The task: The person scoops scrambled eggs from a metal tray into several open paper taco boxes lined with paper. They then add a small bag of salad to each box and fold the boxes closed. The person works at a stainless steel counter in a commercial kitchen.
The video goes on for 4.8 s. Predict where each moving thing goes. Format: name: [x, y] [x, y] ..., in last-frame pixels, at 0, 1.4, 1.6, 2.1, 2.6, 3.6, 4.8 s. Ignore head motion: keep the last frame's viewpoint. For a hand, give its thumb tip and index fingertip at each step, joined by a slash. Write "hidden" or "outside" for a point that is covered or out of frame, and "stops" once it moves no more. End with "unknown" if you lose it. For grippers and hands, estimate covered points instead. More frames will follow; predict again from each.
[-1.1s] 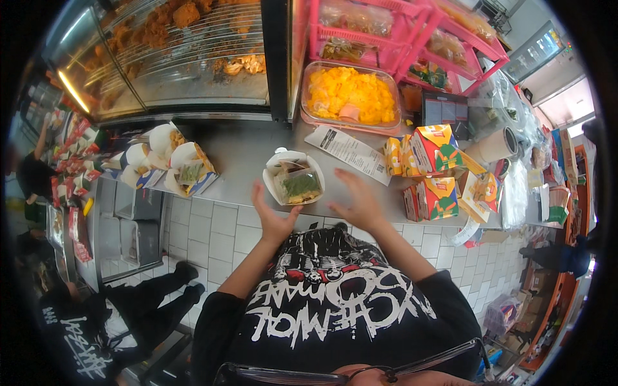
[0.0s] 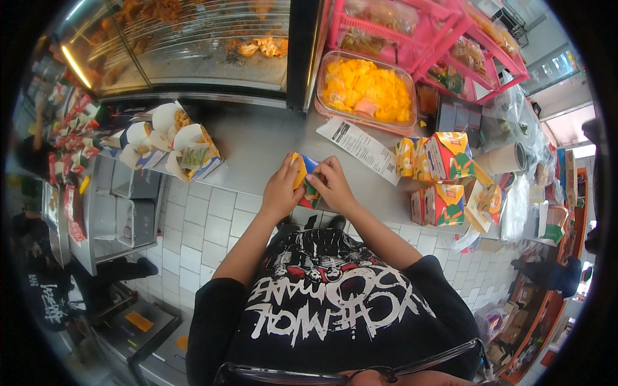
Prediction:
left hand: [303, 185]/[299, 157] [305, 187]/[299, 156] [307, 188]/[301, 157] [310, 188]/[298, 157] [310, 187]/[300, 158] [306, 181]/[301, 158] [294, 160]/[307, 162]

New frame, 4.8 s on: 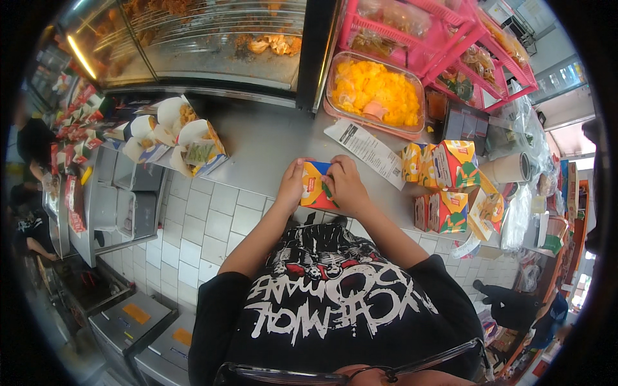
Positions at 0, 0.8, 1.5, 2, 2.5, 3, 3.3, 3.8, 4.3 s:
colorful paper food box: [318, 184] [323, 188] [320, 186] [322, 187] [324, 185] [335, 175] [329, 174] [370, 201] [464, 206]
colorful paper food box: [199, 150] [199, 150] [199, 150] [199, 150] [199, 150] [199, 150] [199, 150] [199, 150] [268, 156]
left hand: [300, 160]/[313, 162] [319, 168]/[317, 163] [317, 165]/[316, 166] [318, 166]/[315, 169] [322, 170]/[314, 165] [329, 153]/[323, 156] [311, 160]/[304, 153] [216, 160]/[194, 151] [273, 182]/[263, 178]
right hand: [324, 179]/[331, 172] [326, 188]/[334, 179] [325, 178]/[331, 174] [326, 175]/[332, 172] [328, 174]/[335, 170] [337, 158]/[342, 158] [339, 175]/[346, 149] [366, 228]/[383, 178] [449, 207]/[487, 194]

